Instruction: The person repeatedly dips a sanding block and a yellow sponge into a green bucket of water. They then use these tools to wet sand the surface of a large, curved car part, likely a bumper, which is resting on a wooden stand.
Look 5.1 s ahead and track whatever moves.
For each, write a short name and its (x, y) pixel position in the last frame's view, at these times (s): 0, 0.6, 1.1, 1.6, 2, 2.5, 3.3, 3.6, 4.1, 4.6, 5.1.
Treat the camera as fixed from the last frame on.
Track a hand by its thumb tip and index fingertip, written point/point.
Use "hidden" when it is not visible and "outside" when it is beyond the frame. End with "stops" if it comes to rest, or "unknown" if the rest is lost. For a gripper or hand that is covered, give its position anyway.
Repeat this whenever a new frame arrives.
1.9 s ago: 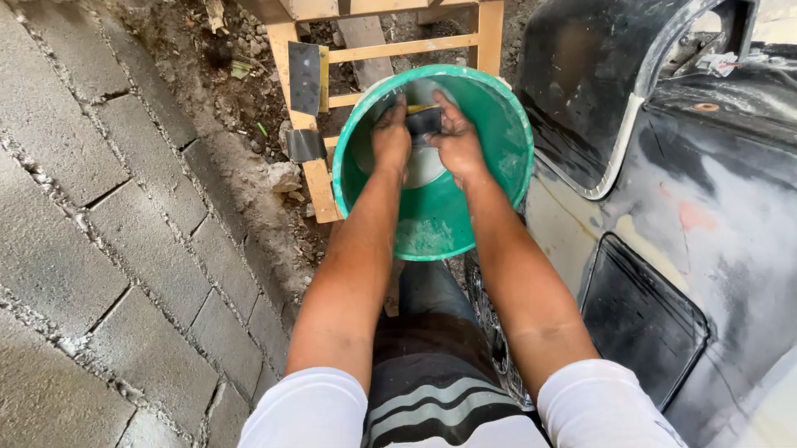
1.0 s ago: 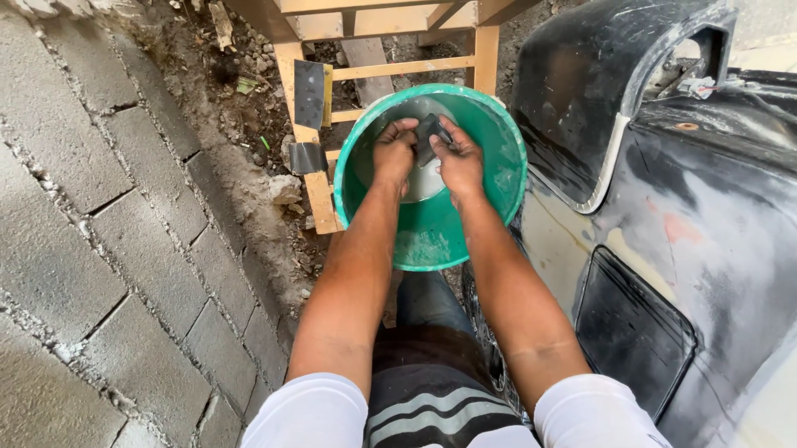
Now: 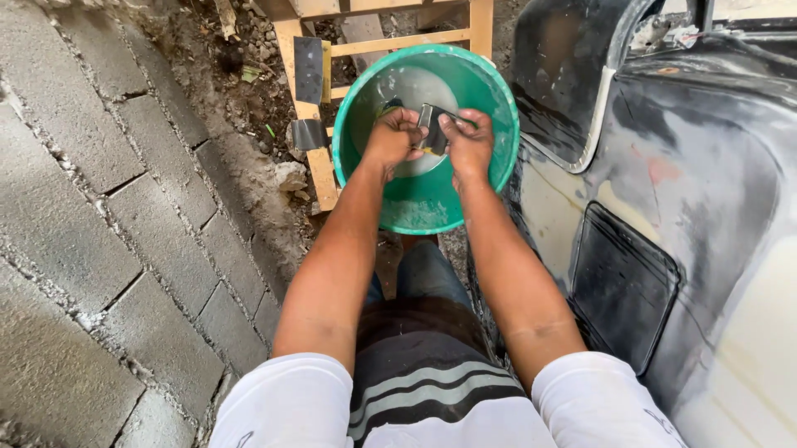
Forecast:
dark sandpaper-wrapped sanding block: (433, 128) (435, 124) (432, 127) (433, 114) (422, 108) (414, 98) (417, 126) (439, 108) (441, 111) (454, 117) (568, 153)
yellow and gray sponge: (391, 107) (391, 107) (391, 107) (391, 107) (383, 103) (375, 99) (390, 97) (410, 105) (407, 98) (426, 100) (573, 147)
left hand: (426, 131)/(421, 122) (427, 128)/(428, 97) (422, 126)/(426, 114) (440, 128)/(435, 108) (392, 122)/(388, 107) (377, 120)/(368, 110) (415, 90)/(380, 78) (406, 70)/(406, 86) (415, 70)/(406, 75) (447, 65)/(421, 70) (576, 144)/(563, 138)
right hand: (444, 118)/(461, 111) (429, 151)/(440, 102) (431, 152)/(435, 103) (431, 114)/(441, 114) (410, 101)/(426, 113) (406, 92)/(415, 103) (427, 100)/(411, 98) (449, 91)/(434, 84) (459, 94)/(450, 87) (453, 103)/(454, 105) (574, 154)/(564, 150)

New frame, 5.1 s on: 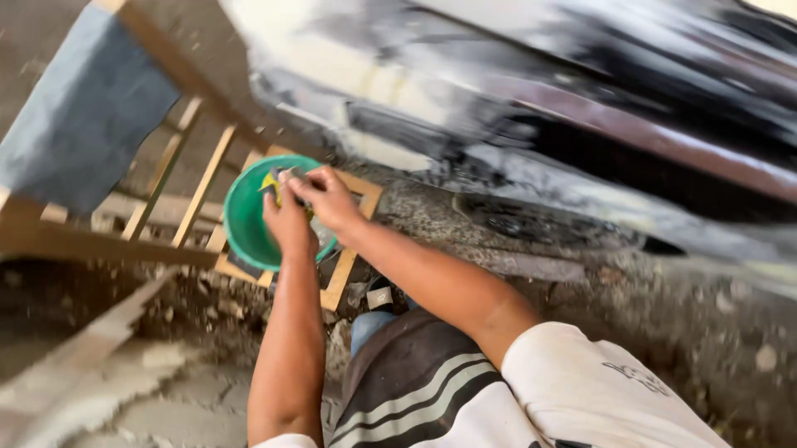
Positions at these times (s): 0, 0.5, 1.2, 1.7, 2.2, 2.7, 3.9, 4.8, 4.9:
dark sandpaper-wrapped sanding block: (296, 182) (592, 200) (773, 262) outside outside outside outside outside outside
yellow and gray sponge: (274, 184) (609, 191) outside outside outside outside outside outside outside
left hand: (286, 177)/(288, 178) (596, 182)/(583, 161) outside outside outside outside outside outside outside
right hand: (294, 181)/(299, 181) (585, 208)/(589, 193) outside outside outside outside outside outside outside

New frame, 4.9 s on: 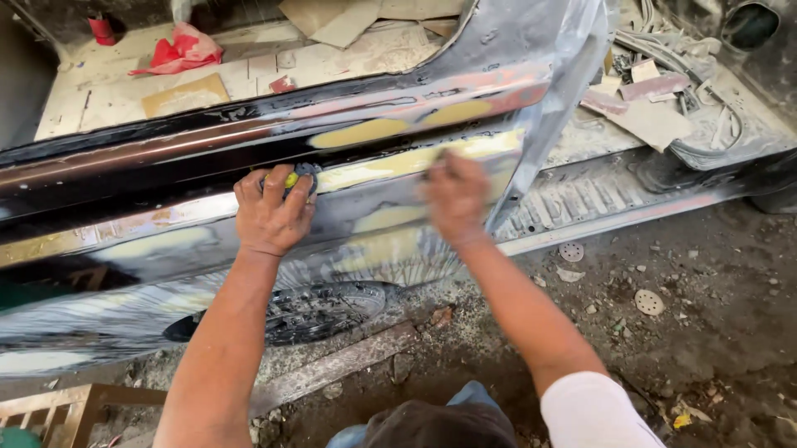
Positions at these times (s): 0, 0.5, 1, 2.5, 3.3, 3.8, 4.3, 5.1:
dark sandpaper-wrapped sanding block: (441, 163) (471, 162) (447, 199) (431, 188) (549, 148) (264, 146) (300, 143) (312, 134)
yellow and gray sponge: (296, 179) (255, 177) (273, 184) (412, 158) (453, 99) (206, 144) (134, 98) (173, 99)
left hand: (308, 200)/(309, 180) (278, 188)/(267, 173) (294, 198)/(283, 185) (415, 183)/(413, 166) (458, 130)/(471, 118) (234, 161)/(216, 144) (151, 105)/(132, 97) (190, 99)/(172, 93)
right hand: (428, 178)/(435, 158) (468, 177)/(458, 168) (468, 204)/(442, 199) (448, 200)/(430, 193) (536, 167)/(548, 145) (302, 162)/(274, 146) (313, 163)/(296, 135) (325, 154)/(307, 141)

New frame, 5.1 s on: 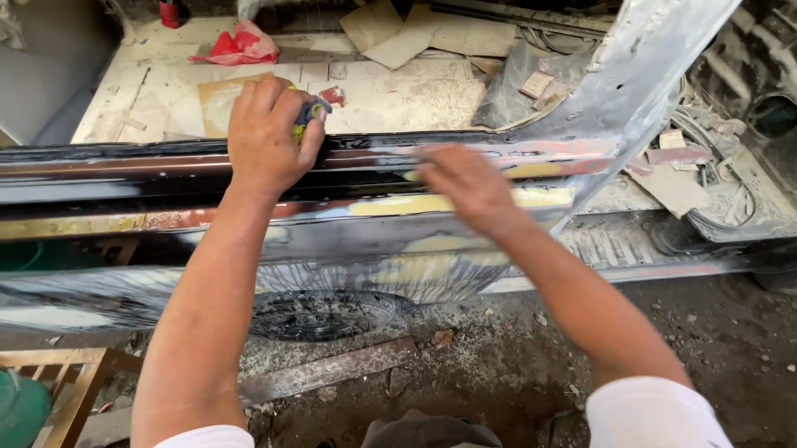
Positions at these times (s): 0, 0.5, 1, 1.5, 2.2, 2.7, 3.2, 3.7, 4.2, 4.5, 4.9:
dark sandpaper-wrapped sanding block: (425, 162) (243, 171) (261, 167) (576, 163) (616, 157) (631, 157) (623, 161) (527, 161) (424, 167) (227, 172) (320, 169)
yellow and gray sponge: (305, 113) (204, 115) (169, 118) (194, 119) (294, 121) (290, 119) (289, 128) (271, 122) (213, 125) (191, 126) (129, 122)
left hand: (320, 115)/(307, 108) (216, 118)/(201, 113) (179, 116)/(162, 112) (193, 130)/(188, 124) (291, 127)/(289, 123) (290, 128)/(286, 123) (295, 127)/(288, 120) (278, 120)/(268, 116) (228, 121)/(210, 116) (206, 120)/(188, 116) (140, 115)/(124, 108)
right hand: (431, 182)/(421, 169) (278, 198)/(250, 182) (283, 190)/(262, 174) (552, 174)/(556, 169) (586, 165)/(610, 157) (616, 157)/(636, 158) (603, 156)/(621, 155) (511, 175)/(531, 160) (422, 186)/(423, 166) (250, 199)/(235, 173) (329, 175)/(319, 167)

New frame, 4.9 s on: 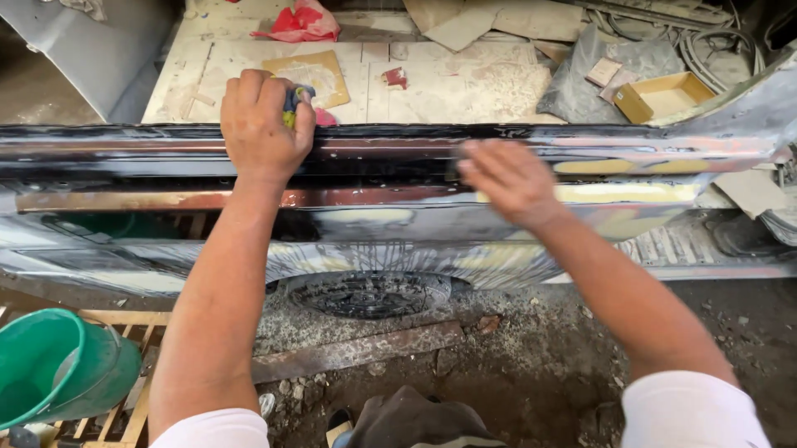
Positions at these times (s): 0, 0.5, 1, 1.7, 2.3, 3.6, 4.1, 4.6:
dark sandpaper-wrapped sanding block: (462, 163) (536, 158) (624, 164) (630, 158) (468, 160) (180, 157) (185, 154) (269, 170)
yellow and gray sponge: (293, 106) (315, 126) (538, 146) (558, 138) (285, 139) (65, 99) (132, 102) (142, 106)
left hand: (301, 100)/(292, 92) (337, 136)/(319, 130) (561, 188)/(568, 179) (587, 179)/(587, 171) (316, 165)/(296, 166) (78, 90)/(61, 97) (140, 92)/(121, 95) (156, 93)/(136, 102)
right hand: (469, 170)/(464, 162) (528, 176)/(538, 159) (611, 178)/(626, 163) (617, 176)/(631, 159) (465, 176)/(473, 160) (210, 181)/(178, 163) (215, 177)/(187, 162) (275, 177)/(270, 175)

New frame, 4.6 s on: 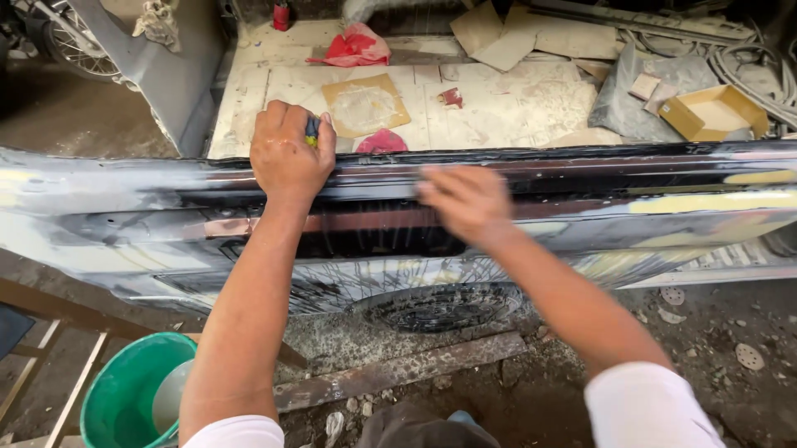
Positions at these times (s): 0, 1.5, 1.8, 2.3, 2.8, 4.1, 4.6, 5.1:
dark sandpaper-wrapped sanding block: (422, 187) (357, 183) (527, 179) (480, 181) (378, 179) (498, 184) (471, 176) (399, 186)
right hand: (426, 193)/(425, 192) (375, 203)/(364, 185) (517, 192)/(523, 178) (476, 196)/(480, 180) (387, 195)/(377, 186) (501, 191)/(490, 186) (477, 192)/(468, 185) (416, 200)/(393, 187)

